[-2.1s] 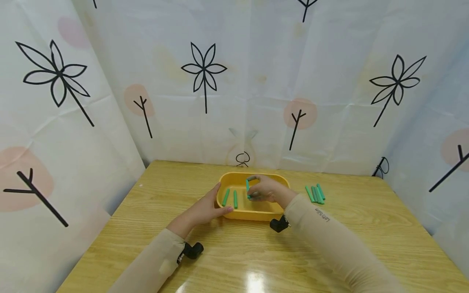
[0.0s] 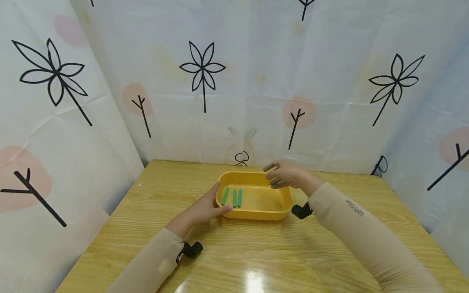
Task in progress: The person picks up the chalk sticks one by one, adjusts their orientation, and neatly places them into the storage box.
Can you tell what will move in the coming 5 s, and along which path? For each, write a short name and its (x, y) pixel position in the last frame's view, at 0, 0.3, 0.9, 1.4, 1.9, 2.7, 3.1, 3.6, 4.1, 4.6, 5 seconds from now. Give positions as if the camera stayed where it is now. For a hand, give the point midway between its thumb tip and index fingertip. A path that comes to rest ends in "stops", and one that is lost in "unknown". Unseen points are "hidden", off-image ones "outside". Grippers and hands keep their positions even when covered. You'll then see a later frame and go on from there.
right hand: (264, 174) (273, 170) (296, 166) (310, 170) (318, 178) (321, 184) (319, 185) (322, 191) (327, 193) (326, 187) (320, 181)

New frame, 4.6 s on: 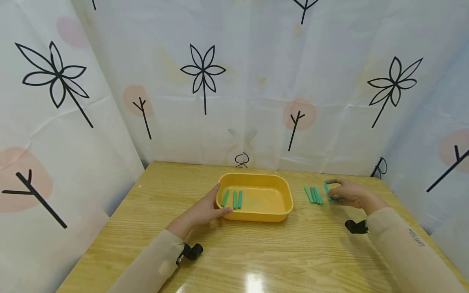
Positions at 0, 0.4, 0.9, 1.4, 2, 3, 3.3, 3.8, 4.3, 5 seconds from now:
green chalk stick: (327, 190) (322, 186) (308, 178) (291, 172) (267, 178) (251, 192) (250, 195) (247, 198) (243, 199) (243, 199)
right hand: (326, 188) (320, 182) (307, 175) (291, 169) (265, 175) (249, 190) (248, 193) (246, 196) (250, 191) (263, 181)

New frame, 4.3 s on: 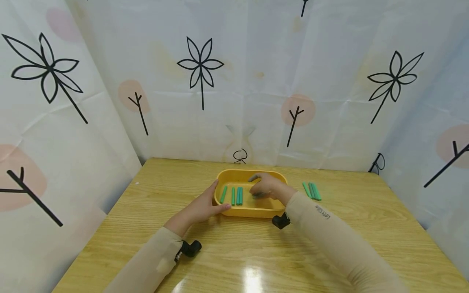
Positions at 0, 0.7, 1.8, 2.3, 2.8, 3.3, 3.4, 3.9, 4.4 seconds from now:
right hand: (248, 187) (262, 178) (295, 175) (312, 177) (319, 183) (318, 187) (317, 188) (318, 191) (321, 194)

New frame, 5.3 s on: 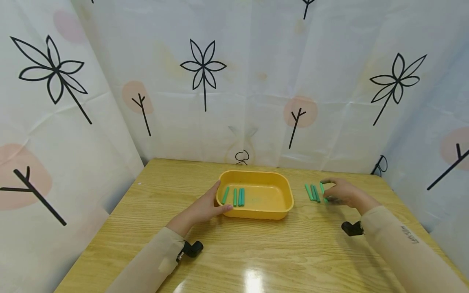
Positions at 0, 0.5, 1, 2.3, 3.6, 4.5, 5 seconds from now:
green chalk stick: (323, 191) (319, 181) (311, 172) (268, 175) (251, 195) (245, 197) (245, 197)
right hand: (323, 189) (317, 178) (309, 169) (265, 172) (249, 193) (255, 185) (264, 182)

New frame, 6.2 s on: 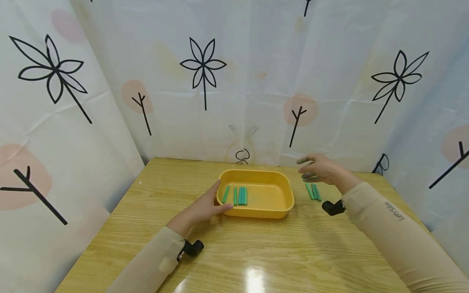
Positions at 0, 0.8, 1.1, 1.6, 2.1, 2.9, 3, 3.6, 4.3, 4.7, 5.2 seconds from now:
green chalk stick: (317, 192) (317, 192) (317, 192) (317, 192) (318, 192) (319, 192) (320, 192) (323, 194) (322, 187) (319, 183) (310, 175)
right hand: (297, 167) (313, 171) (316, 175) (319, 184) (318, 188) (319, 192) (320, 192) (322, 192) (320, 184) (317, 178) (309, 172)

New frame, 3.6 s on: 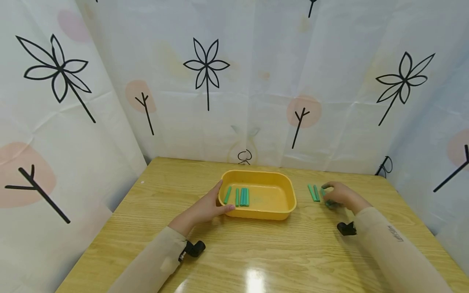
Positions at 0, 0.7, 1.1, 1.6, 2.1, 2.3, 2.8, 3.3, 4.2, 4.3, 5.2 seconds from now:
green chalk stick: (325, 196) (325, 189) (322, 185) (313, 177) (301, 169) (293, 168) (276, 174) (263, 183) (255, 195) (254, 195) (251, 197)
right hand: (324, 194) (323, 186) (320, 180) (312, 174) (300, 165) (292, 165) (275, 170) (261, 180) (253, 193) (252, 193) (258, 185)

